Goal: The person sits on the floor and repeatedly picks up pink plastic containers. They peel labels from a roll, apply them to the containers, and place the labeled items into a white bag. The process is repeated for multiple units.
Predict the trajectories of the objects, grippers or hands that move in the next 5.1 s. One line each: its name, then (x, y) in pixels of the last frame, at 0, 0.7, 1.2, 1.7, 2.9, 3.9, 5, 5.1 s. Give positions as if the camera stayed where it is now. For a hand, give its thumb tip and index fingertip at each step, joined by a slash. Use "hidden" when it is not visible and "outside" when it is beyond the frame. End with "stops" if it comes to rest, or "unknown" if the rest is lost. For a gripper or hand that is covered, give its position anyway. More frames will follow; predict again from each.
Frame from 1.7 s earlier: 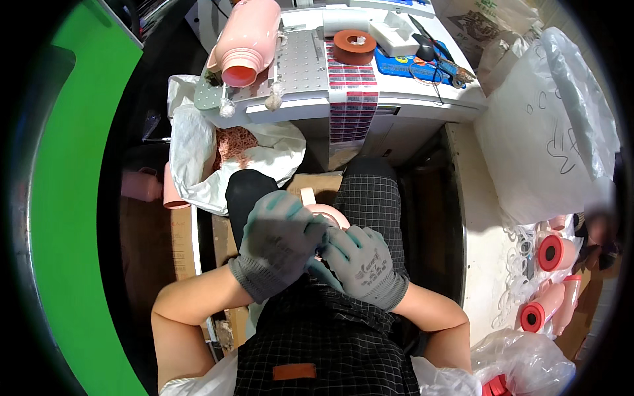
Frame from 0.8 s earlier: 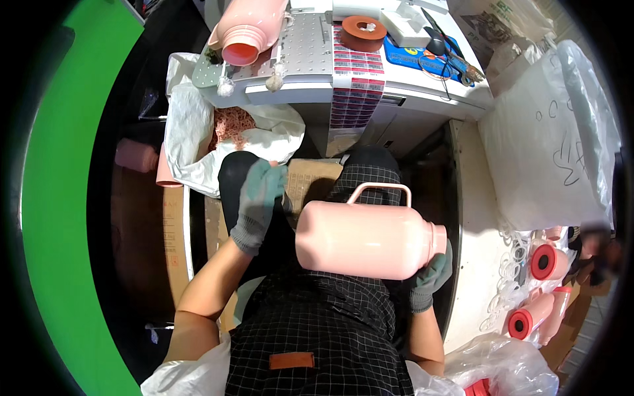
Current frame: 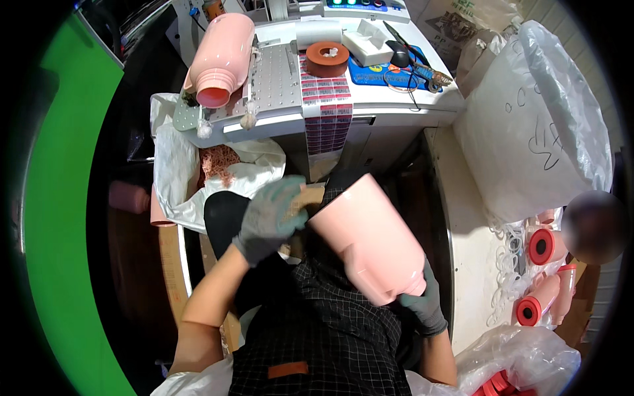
pink plastic jug with handle: (371, 241) (380, 230) (388, 222) (394, 212) (231, 44) (221, 57) stops
pink plastic jug with handle: (221, 57) (221, 57) (221, 57) (221, 57) (234, 283) (300, 273) (327, 229) (337, 236)
red round plastic base cap: hidden hidden hidden hidden hidden (493, 373) (521, 295) (468, 247)
small red and grey label: hidden (324, 107) (362, 196) (385, 180) hidden hidden hidden hidden
left hand: (305, 213)/(303, 187) (322, 115)/(317, 107) (353, 199)/(354, 200) (261, 168)/(247, 153) (274, 270)/(259, 249) (275, 228)/(286, 193) (250, 204)/(255, 189) (257, 217)/(267, 208)

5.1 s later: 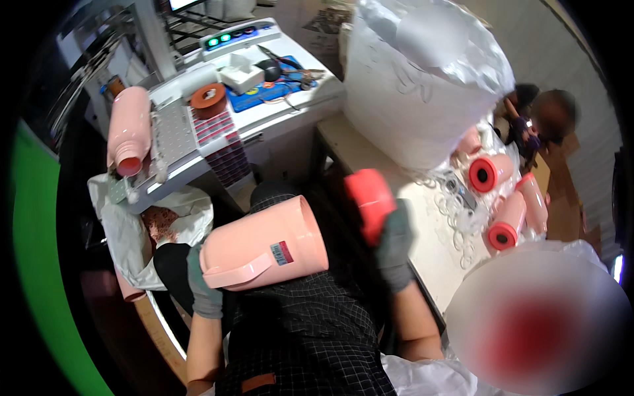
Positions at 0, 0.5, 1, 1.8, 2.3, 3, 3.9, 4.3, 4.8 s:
pink plastic jug with handle: (263, 246) (242, 260) (262, 256) hidden hidden hidden (509, 182) stops
pink plastic jug with handle: (130, 287) (130, 287) (130, 287) (130, 287) (133, 279) (175, 290) (221, 287) stops
red round plastic base cap: (371, 205) (276, 237) (324, 222) hidden hidden hidden (506, 195) stops
left hand: (199, 255)/(205, 245) (207, 265)/(220, 266) (197, 271)/(202, 266) (162, 283)/(152, 284) (148, 281)/(151, 284) (142, 289)/(139, 286) (213, 269)/(208, 258) (207, 270)/(207, 263) (209, 268)/(212, 257)
right hand: (392, 227)/(395, 208) (304, 268)/(305, 228) (339, 233)/(328, 219) (430, 199)/(419, 193) (313, 209)/(303, 208) (229, 271)/(205, 252) (239, 325)/(220, 272) (238, 328)/(215, 279) (242, 302)/(232, 260)

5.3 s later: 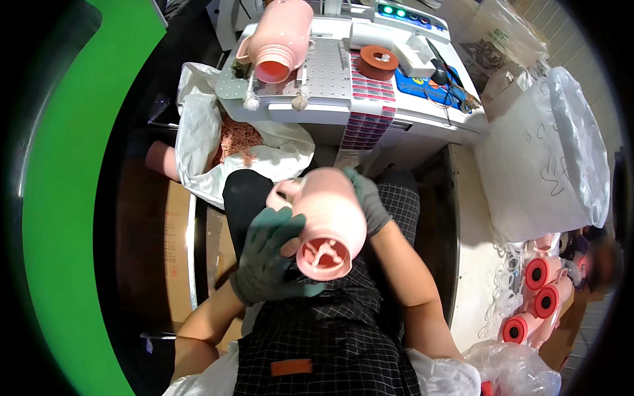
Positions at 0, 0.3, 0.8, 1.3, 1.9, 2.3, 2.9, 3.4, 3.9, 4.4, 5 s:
pink plastic jug with handle: (325, 220) (347, 243) (375, 248) (325, 242) (320, 241) (377, 216) (381, 252) (405, 243) (386, 251) (392, 239) (371, 250)
translucent white sealing ring: hidden hidden hidden hidden hidden hidden (507, 266) (469, 233) (361, 230) hidden hidden
left hand: (321, 277)/(305, 215) (345, 271)/(347, 218) (362, 292)/(391, 239) (360, 290)/(376, 246) (343, 308)/(359, 263) (355, 290)/(372, 247) (343, 262)/(360, 211) (362, 262)/(378, 202) (344, 262)/(348, 250) (346, 241)/(352, 227) (354, 233)/(361, 221)
right hand: (345, 175)/(336, 178) (369, 218)/(365, 209) (348, 278)/(339, 263) (372, 290)/(365, 278) (297, 195)/(289, 154) (387, 279)/(395, 233) (497, 270)/(498, 271) (484, 240)/(479, 235) (341, 272)/(350, 239) (336, 268)/(343, 244) (344, 264)/(358, 252)

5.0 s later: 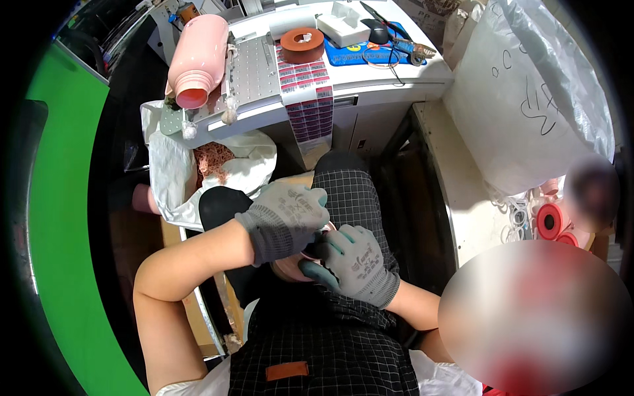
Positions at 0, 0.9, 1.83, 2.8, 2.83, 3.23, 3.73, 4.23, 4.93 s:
pink plastic jug with handle: (199, 58) (199, 58) (199, 58) (199, 58) (199, 58) (199, 58) (190, 64) (188, 56) (211, 53)
pink plastic jug with handle: (299, 259) (344, 259) (391, 198) (384, 206) (384, 206) (385, 204) (347, 76) (232, 270) (270, 262)
small red and grey label: hidden hidden (318, 92) (361, 177) (361, 178) (372, 176) (314, 27) hidden hidden
left hand: (311, 233)/(317, 219) (369, 213)/(369, 179) (320, 95)/(314, 89) (354, 179)/(353, 179) (353, 179)/(353, 179) (305, 174)/(283, 171) (203, 113)/(201, 101) (261, 270)/(264, 266) (252, 252)/(236, 195)
right hand: (306, 268)/(319, 252) (429, 253)/(409, 242) (387, 269)/(434, 235) (377, 271)/(428, 239) (377, 272)/(428, 240) (386, 268)/(432, 234) (372, 150)/(420, 106) (204, 104)/(184, 70) (293, 183)/(299, 140)

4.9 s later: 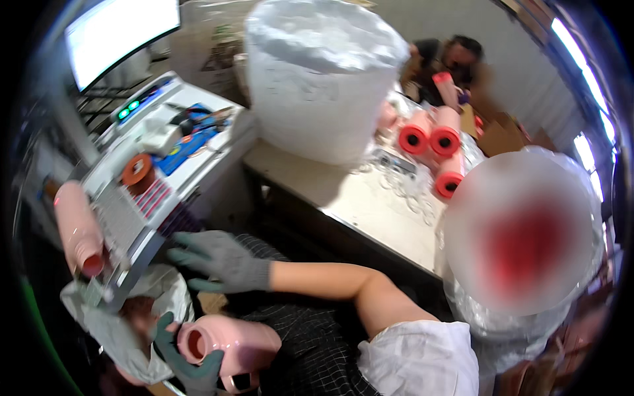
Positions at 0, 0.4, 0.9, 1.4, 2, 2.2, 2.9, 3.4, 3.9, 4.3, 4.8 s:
pink plastic jug with handle: (78, 226) (78, 226) (78, 226) (228, 304) (241, 309) (241, 308) (268, 302) (466, 165) hidden hidden hidden
pink plastic jug with handle: (230, 348) (238, 331) (226, 333) (76, 231) stops
red round plastic base cap: hidden (497, 240) (491, 233) (293, 221) (279, 265) (285, 261) (297, 253) (439, 203) hidden hidden hidden
left hand: (214, 353)/(169, 321) (219, 315)/(195, 287) (193, 313)/(172, 290) (187, 330)/(189, 320) (206, 332)/(215, 323) (201, 336)/(205, 331) (235, 359)/(221, 349) (290, 325)/(253, 294) (200, 344)/(166, 346) (163, 386)/(171, 391) (143, 366)/(152, 368)
right hand: (195, 284)/(174, 251) (512, 227)/(516, 224) (490, 232)/(503, 231) (300, 228)/(294, 202) (305, 286)/(282, 257) (308, 276)/(284, 250) (299, 257)/(288, 248) (449, 195)/(447, 182) (305, 236)/(294, 236) (248, 263)/(241, 262) (266, 282)/(261, 273)

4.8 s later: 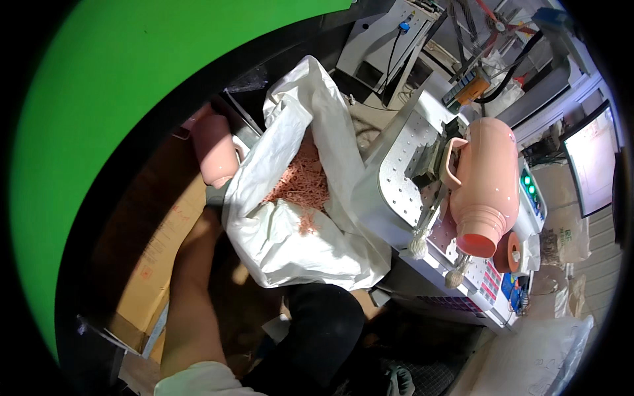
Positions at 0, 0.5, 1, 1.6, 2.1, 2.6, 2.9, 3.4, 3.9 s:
pink plastic jug with handle: (215, 148) (236, 339) outside outside outside hidden outside outside outside
translucent white sealing ring: hidden hidden hidden hidden hidden hidden hidden outside (448, 388)
left hand: (233, 174)/(229, 181) (210, 304)/(225, 291) outside/(323, 387) outside outside outside (385, 395)/(408, 359) (407, 388)/(423, 351) outside/(430, 384)
right hand: (386, 377)/(392, 369) (374, 375)/(371, 367) (417, 388)/(386, 370) outside outside (426, 374)/(460, 351) outside outside outside

